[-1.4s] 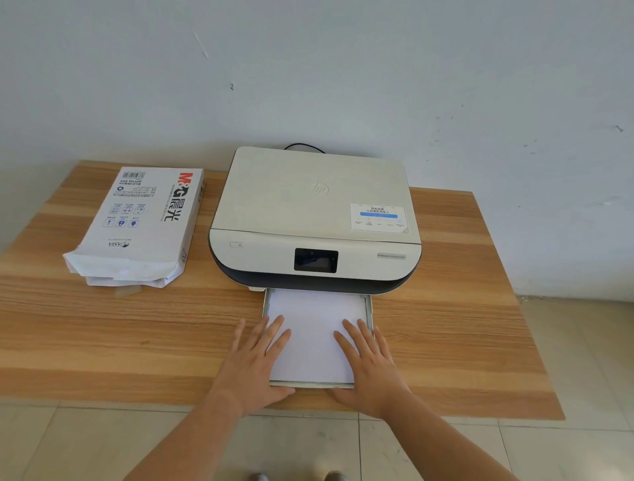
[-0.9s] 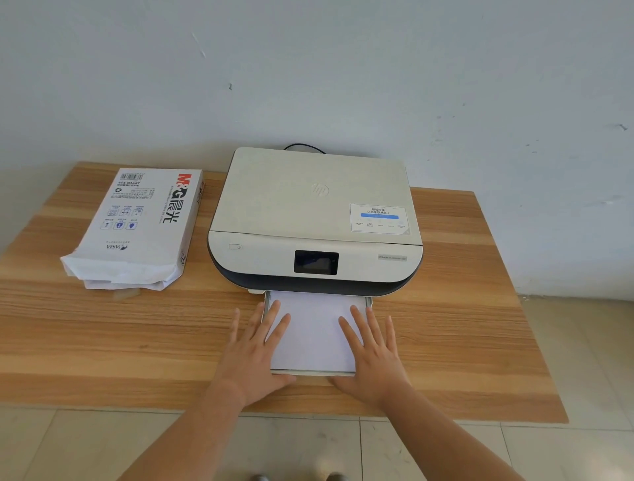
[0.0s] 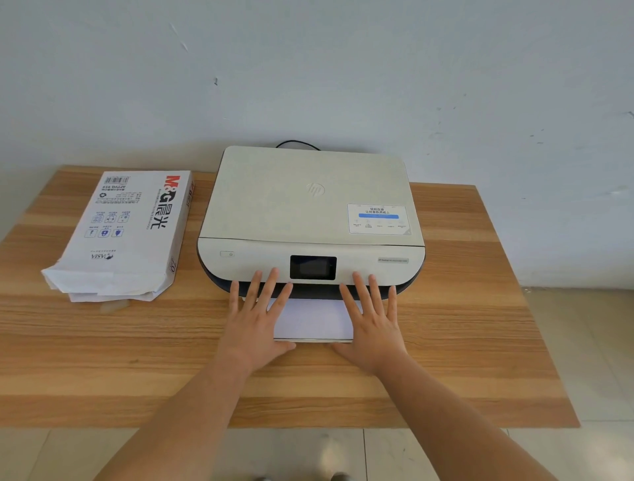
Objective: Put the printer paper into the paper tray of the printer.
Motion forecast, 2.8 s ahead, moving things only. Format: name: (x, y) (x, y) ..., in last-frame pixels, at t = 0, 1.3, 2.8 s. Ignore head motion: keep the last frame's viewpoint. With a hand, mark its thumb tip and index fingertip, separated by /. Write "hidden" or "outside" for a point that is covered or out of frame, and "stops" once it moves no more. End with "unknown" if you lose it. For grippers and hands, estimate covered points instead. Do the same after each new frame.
printer paper tray loaded with white paper: (314, 319) (312, 307) (314, 300)
left hand: (297, 341)/(287, 279) (288, 319)/(283, 272) (285, 308)/(283, 272)
right hand: (328, 341)/(345, 284) (334, 319)/(351, 273) (334, 305)/(350, 273)

